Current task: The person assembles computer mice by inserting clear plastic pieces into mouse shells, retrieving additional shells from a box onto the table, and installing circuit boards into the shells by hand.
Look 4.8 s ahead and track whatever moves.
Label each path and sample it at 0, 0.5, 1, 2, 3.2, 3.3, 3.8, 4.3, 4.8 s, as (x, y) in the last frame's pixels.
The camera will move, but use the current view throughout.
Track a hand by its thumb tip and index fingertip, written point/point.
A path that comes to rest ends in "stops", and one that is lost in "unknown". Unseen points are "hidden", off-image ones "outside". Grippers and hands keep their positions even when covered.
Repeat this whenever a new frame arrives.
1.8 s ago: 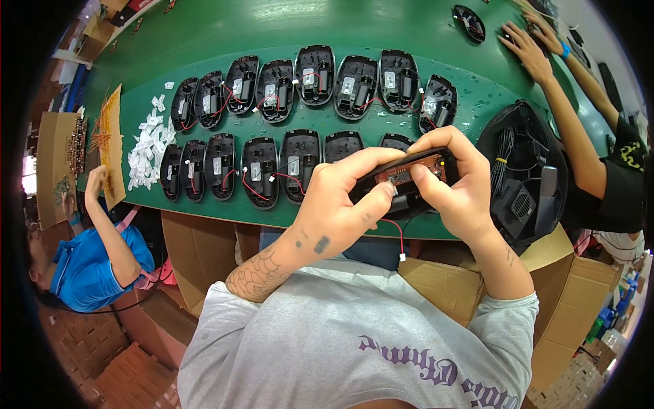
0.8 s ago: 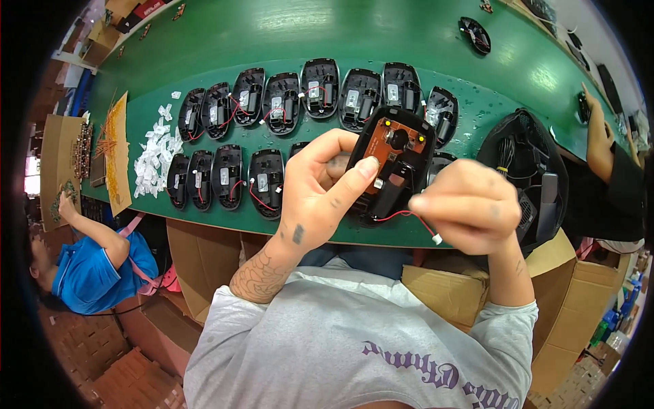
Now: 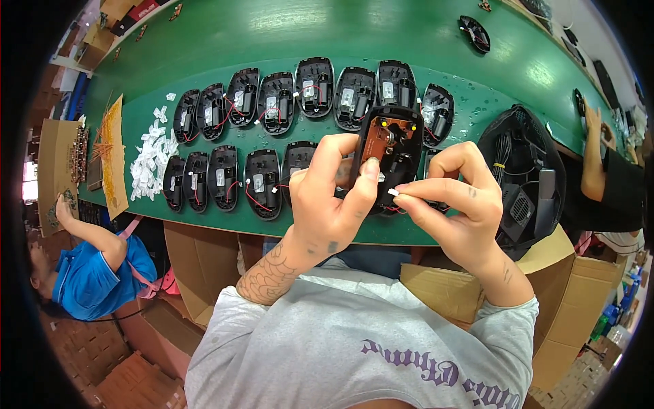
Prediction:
black mouse shell with circuit board: (388, 158) (395, 162) (408, 157) (397, 157) (403, 152) (402, 155) (410, 150) (449, 97) (492, 38)
left hand: (372, 168)/(363, 146) (378, 175)/(371, 152) (385, 171)/(385, 148) (378, 170)/(375, 146) (384, 163)/(378, 139) (384, 163)/(379, 139) (389, 164)/(387, 138) (406, 116)/(401, 101) (452, 46)/(443, 43)
right hand: (403, 204)/(403, 195) (411, 196)/(405, 190) (411, 190)/(409, 184) (409, 192)/(402, 187) (418, 182)/(409, 186) (416, 185)/(406, 187) (406, 181)/(404, 180) (422, 137)/(430, 136) (468, 62)/(476, 66)

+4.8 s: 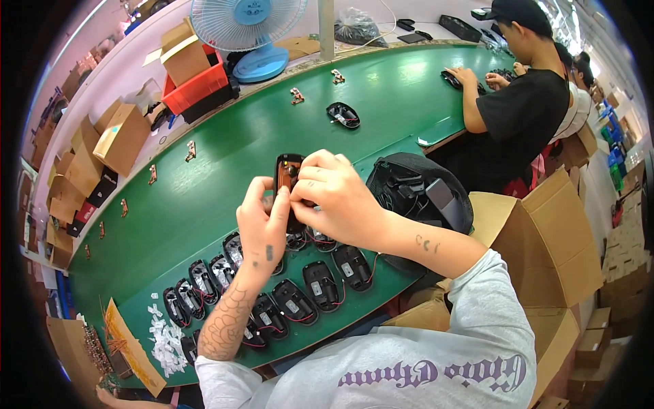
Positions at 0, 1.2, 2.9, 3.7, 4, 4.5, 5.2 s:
black mouse shell with circuit board: (289, 189) (274, 125) stops
black mouse shell: (224, 282) (224, 282) (224, 282) (224, 282) (224, 282) (213, 274) (210, 266)
black mouse shell: (295, 238) (295, 238) (295, 238) (295, 238) (295, 238) (284, 229) (283, 229)
left hand: (285, 193)/(282, 191) (264, 124)/(264, 128) (273, 220)/(267, 199) unknown
right hand: (297, 201)/(302, 201) (356, 256)/(341, 254) (342, 229)/(332, 205) (300, 245)/(286, 208) (297, 245)/(276, 213) (296, 251)/(273, 224) (292, 255)/(274, 223)

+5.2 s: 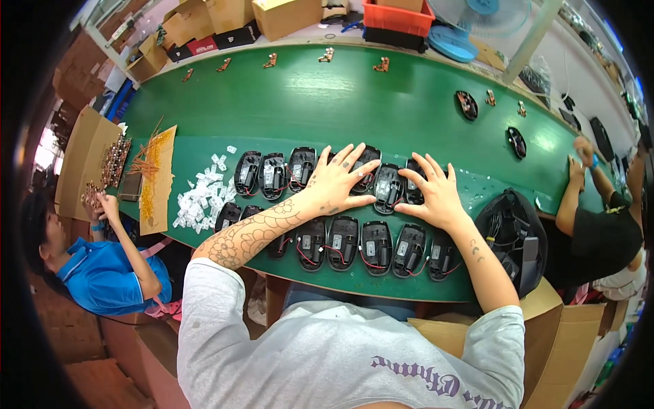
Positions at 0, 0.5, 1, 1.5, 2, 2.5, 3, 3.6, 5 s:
black mouse shell: (332, 160) (334, 154) hidden hidden hidden hidden (285, 91) (285, 91) (217, 105)
black mouse shell: (366, 169) (370, 153) (370, 125) (348, 109) (329, 96) (314, 86) (232, 81) stops
black mouse shell: (387, 188) (392, 170) (390, 140) (362, 113) (340, 96) (332, 91) hidden hidden (285, 84)
black mouse shell: (415, 181) (419, 166) (411, 140) (383, 111) (377, 107) (371, 102) (365, 98) (355, 93) (347, 85)
black mouse shell: hidden hidden hidden hidden (396, 100) (390, 98) (397, 102) (421, 104) (421, 104)
left hand: (370, 196)/(376, 159) (378, 178)/(381, 143) (379, 147)/(380, 120) unknown
right hand: (397, 208)/(403, 171) (398, 185)/(409, 155) (397, 152)/(406, 131) (371, 125)/(378, 103) (344, 108)/(352, 88) (340, 99)/(349, 81) (392, 108)/(396, 92) (356, 105)/(359, 91) (345, 96)/(359, 80)

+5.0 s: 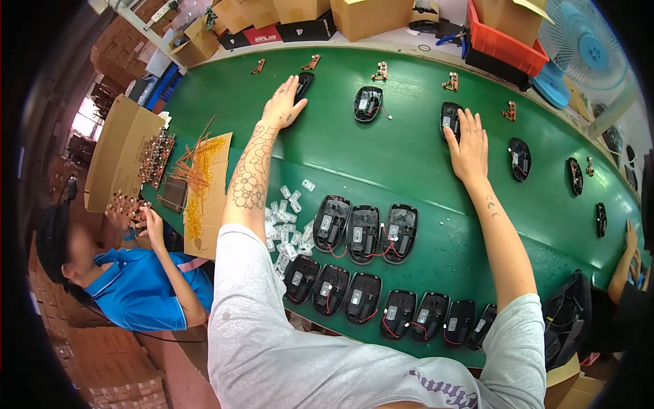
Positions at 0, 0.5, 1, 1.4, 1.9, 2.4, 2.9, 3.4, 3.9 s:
black mouse shell: (285, 115) (261, 109) (246, 95) (262, 92) stops
black mouse shell: (398, 314) (398, 314) (398, 314) (398, 314) (398, 314) (400, 294) (428, 268) (452, 230) (430, 231)
black mouse shell: (430, 316) (430, 316) (430, 316) (430, 316) (430, 316) (430, 293) (459, 269) (485, 237) (460, 238)
black mouse shell: (460, 322) (460, 322) (460, 322) (460, 322) (460, 322) (457, 310) (481, 287) (501, 258) (480, 256)
black mouse shell: (483, 326) (483, 326) (483, 326) (483, 326) (483, 326) (482, 308) (505, 283) (525, 258) (508, 262)
black mouse shell: (510, 331) (510, 331) (510, 331) (510, 331) (510, 331) (507, 318) (527, 292) (543, 267) (530, 267)
left hand: (303, 102)/(295, 82) (266, 117)/(254, 107) (257, 87)/(233, 82) (364, 276)/(382, 237) (434, 329)/(446, 298) (445, 315)/(454, 284) (468, 295)/(480, 262) (495, 268)/(502, 231) (474, 268)/(480, 230)
right hand: (444, 131)/(460, 113) (448, 131)/(464, 112) (442, 132)/(458, 111) (462, 148)/(481, 121) (480, 321)/(506, 298) (461, 311)/(491, 291) unknown

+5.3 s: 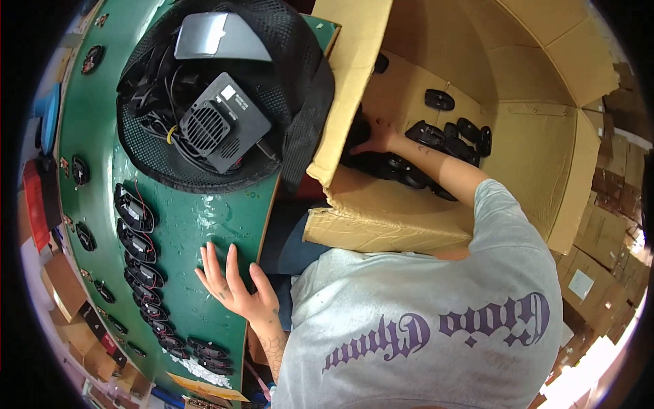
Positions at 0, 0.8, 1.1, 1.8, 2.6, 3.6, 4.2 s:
black mouse shell: hidden hidden hidden (219, 331) (198, 336) stops
black mouse shell: hidden hidden hidden (211, 287) (197, 287) (222, 291) (201, 284)
black mouse shell: hidden hidden hidden (270, 341) (215, 293) (199, 221) (185, 238)
left hand: (250, 267)/(235, 246) (252, 262)/(238, 243) (255, 263)/(241, 246) (250, 319)/(213, 311) (233, 341)/(225, 340) (248, 285)/(225, 278) (243, 288)/(205, 278)
right hand: (353, 151)/(368, 118) (350, 126)/(348, 107) (363, 124)/(357, 106) (248, 315)/(216, 267) (219, 297)/(199, 258) (212, 227)/(195, 198) (223, 241)/(184, 223)

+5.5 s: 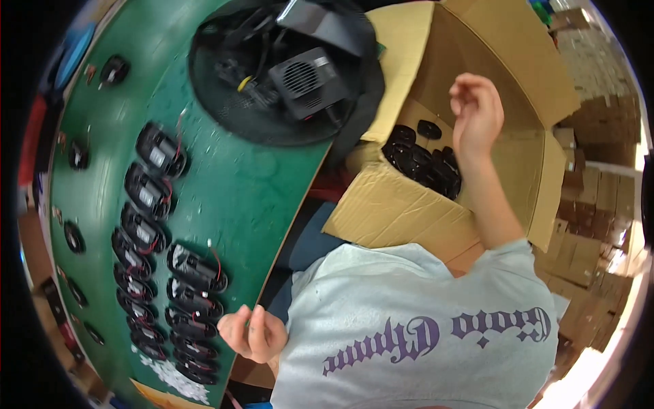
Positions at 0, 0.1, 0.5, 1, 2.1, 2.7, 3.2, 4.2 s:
black mouse shell: hidden hidden hidden hidden hidden hidden (461, 100) (219, 207)
black mouse shell: hidden hidden hidden hidden hidden hidden (474, 151) (316, 161)
left hand: (245, 311)/(251, 306) (250, 305)/(259, 300) (267, 299)/(277, 285) (289, 278)/(300, 262) (302, 282)/(308, 274) (278, 280)/(282, 267) (307, 262)/(313, 244) (287, 224)/(273, 195)
right hand: (459, 91)/(449, 78) (454, 82)/(445, 75) (349, 135)/(368, 121) (409, 127)/(403, 134) (410, 129)/(409, 131) (384, 100)/(392, 101) (457, 107)/(443, 106) (314, 65)/(280, 83)

